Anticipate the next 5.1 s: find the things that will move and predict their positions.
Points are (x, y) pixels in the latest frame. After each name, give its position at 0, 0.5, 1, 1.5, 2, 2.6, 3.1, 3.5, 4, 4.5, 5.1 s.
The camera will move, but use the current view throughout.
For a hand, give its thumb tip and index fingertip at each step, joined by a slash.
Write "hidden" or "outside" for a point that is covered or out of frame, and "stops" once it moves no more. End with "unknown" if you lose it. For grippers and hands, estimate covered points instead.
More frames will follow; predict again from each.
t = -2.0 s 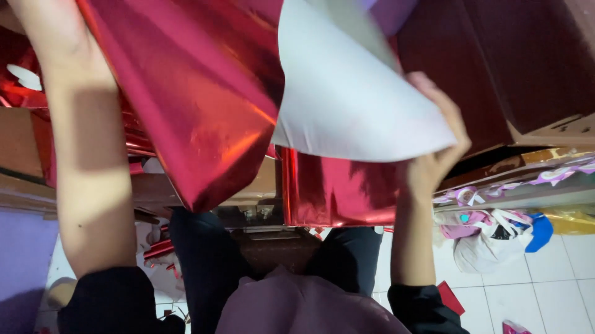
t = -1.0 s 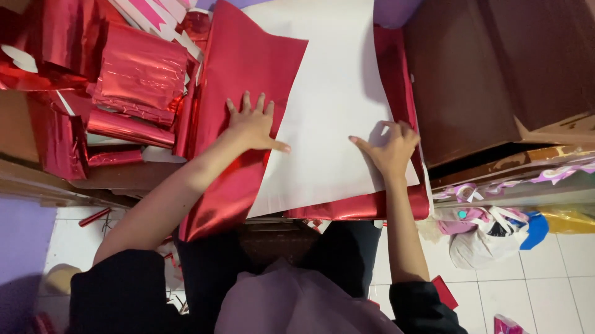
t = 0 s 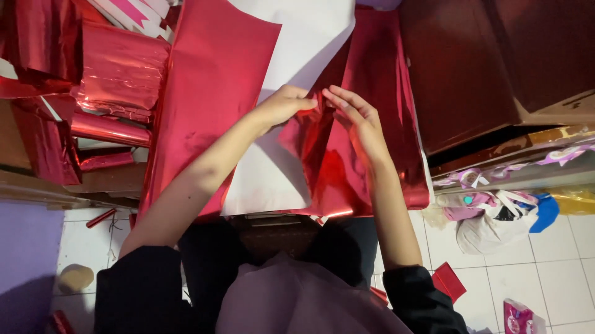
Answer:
large red foil sheet with white back: (256, 111) (255, 116) (284, 114) (329, 117) (332, 129) (329, 122) (319, 118) (268, 78) (194, 46) (214, 47) (324, 99)
left hand: (316, 101)/(318, 104) (304, 88)/(299, 100) (265, 112)/(252, 99) (343, 80)/(338, 76) (392, 72)/(386, 72) (304, 88)/(294, 58) (269, 59)/(257, 64) outside/(204, 15) outside outside (253, 74)/(246, 67)
right hand: (341, 103)/(332, 87) (354, 95)/(352, 90) (375, 118)/(384, 114) (433, 113)/(438, 101) (402, 113)/(396, 110) (402, 117)/(408, 115) (378, 130)/(387, 124) (396, 130)/(396, 120) (377, 131)/(381, 112) (388, 127)/(385, 114) (383, 104)/(378, 104)

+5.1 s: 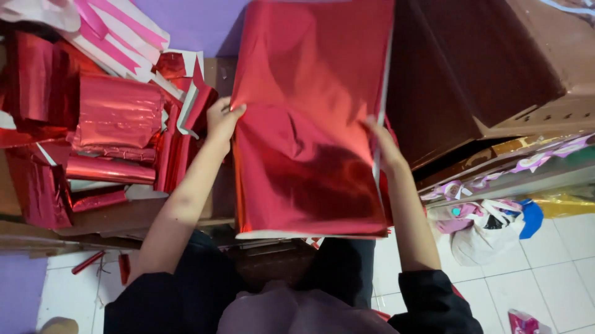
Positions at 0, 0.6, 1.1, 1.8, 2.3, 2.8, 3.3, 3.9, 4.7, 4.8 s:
large red foil sheet with white back: (311, 121) (300, 141) (299, 137) (296, 130) (298, 134) (303, 141) (301, 138) (310, 136) (316, 133) (316, 134)
red utility knife: (212, 130) (212, 130) (212, 130) (212, 130) (212, 130) (212, 130) (212, 130) (212, 130) (200, 144) (199, 146)
curled red and white foil scrap: (197, 104) (197, 104) (197, 104) (197, 104) (197, 104) (197, 104) (197, 104) (197, 104) (176, 104) (183, 105)
left hand: (244, 104)/(237, 98) (230, 111)/(229, 111) (228, 111)/(224, 112) (227, 112)/(228, 111) (224, 109)/(225, 109) (228, 108)/(231, 108) (232, 111)/(229, 111) (207, 136)/(189, 130) (229, 136)/(214, 135) (237, 144)/(219, 134)
right hand: (366, 120)/(361, 122) (356, 128)/(362, 119) (356, 130)/(361, 116) (357, 128)/(364, 115) (358, 127)/(363, 118) (364, 125)/(369, 117) (361, 123)/(367, 116) (370, 124)/(373, 117) (377, 127)/(381, 120) (376, 127)/(382, 120)

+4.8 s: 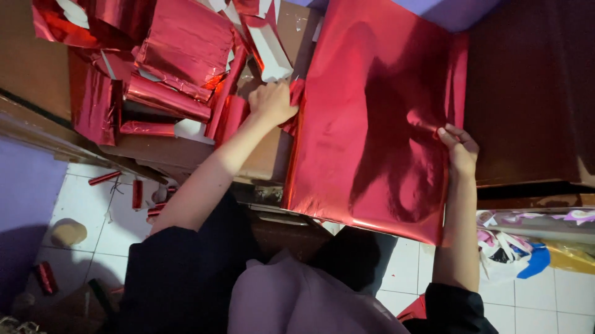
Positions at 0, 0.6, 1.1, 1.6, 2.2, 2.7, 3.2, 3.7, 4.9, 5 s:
large red foil sheet with white back: (372, 119) (342, 113) (345, 114) (358, 120) (359, 117) (362, 120) (356, 116) stops
red utility knife: (257, 97) (247, 103) (263, 56) (283, 45) (250, 81) (307, 51) (245, 53) (294, 87) (283, 67) (281, 69)
pile of red foil offcuts: (163, 45) (163, 45) (163, 45) (163, 45) (163, 45) (181, 36) (159, 37) (188, 54) stops
left hand: (296, 105)/(279, 89) (253, 115)/(238, 107) (271, 35)/(266, 54) (266, 30)/(282, 26) (245, 62)/(264, 63) (291, 19)/(311, 25) (251, 24)/(260, 34) (292, 69)/(279, 74) (273, 49)/(266, 64) (272, 52)/(260, 76)
right hand: (441, 130)/(448, 125) (413, 112)/(418, 108) (421, 115)/(424, 107) (429, 118)/(433, 113) (432, 114)/(441, 104) (431, 122)/(433, 108) (426, 118)/(422, 103) (422, 116)/(418, 103) stops

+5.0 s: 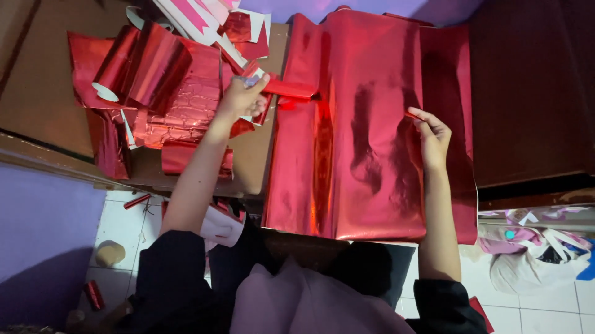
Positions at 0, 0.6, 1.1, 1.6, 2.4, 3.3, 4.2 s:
red utility knife: (279, 88) (278, 90) (270, 97) (267, 95) (294, 102) (271, 105) (271, 105)
pile of red foil offcuts: (158, 88) (158, 88) (158, 88) (158, 88) (158, 88) (145, 90) (153, 85)
left hand: (267, 74)/(259, 96) (276, 97)/(279, 83) (273, 102)/(267, 91) (271, 96)/(264, 87) (305, 97)/(303, 86) (181, 150)/(224, 97) (167, 139)/(158, 61)

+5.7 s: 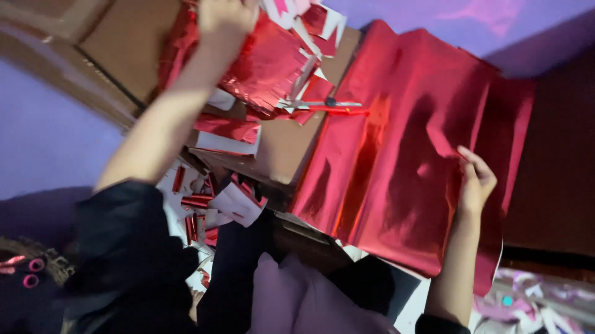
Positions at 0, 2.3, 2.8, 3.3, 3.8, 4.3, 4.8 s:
red utility knife: (330, 106) (330, 106) (330, 106) (342, 93) (371, 134) (349, 90) (342, 75)
left hand: (244, 11)/(242, 2) (279, 26)/(287, 15) (314, 98)/(314, 78) (329, 87)/(335, 78) (360, 126)/(383, 130) (350, 106)/(353, 91) (340, 95)/(343, 79)

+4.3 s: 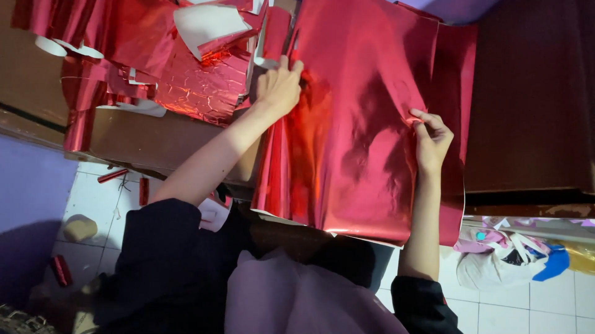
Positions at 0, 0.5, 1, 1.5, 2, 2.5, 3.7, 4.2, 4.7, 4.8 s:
red utility knife: (288, 70) (277, 54) (282, 48) (287, 34) (303, 69) (282, 87) (281, 96) (286, 96) (281, 98) (280, 101)
left hand: (295, 86)/(294, 69) (282, 76)/(281, 59) (282, 74)/(281, 50) (286, 46)/(285, 17) (311, 79)/(323, 73) (271, 72)/(271, 75) (273, 98)/(274, 88) (275, 98)/(276, 87) (274, 104)/(275, 92) (271, 107)/(271, 97)
right hand: (415, 124)/(412, 111) (416, 122)/(413, 110) (415, 123)/(412, 111) (419, 122)/(416, 109) (417, 119)/(414, 110) (418, 119)/(415, 108) (419, 123)/(417, 111) (409, 140)/(410, 118) (308, 121)/(304, 87) (306, 125)/(301, 90)

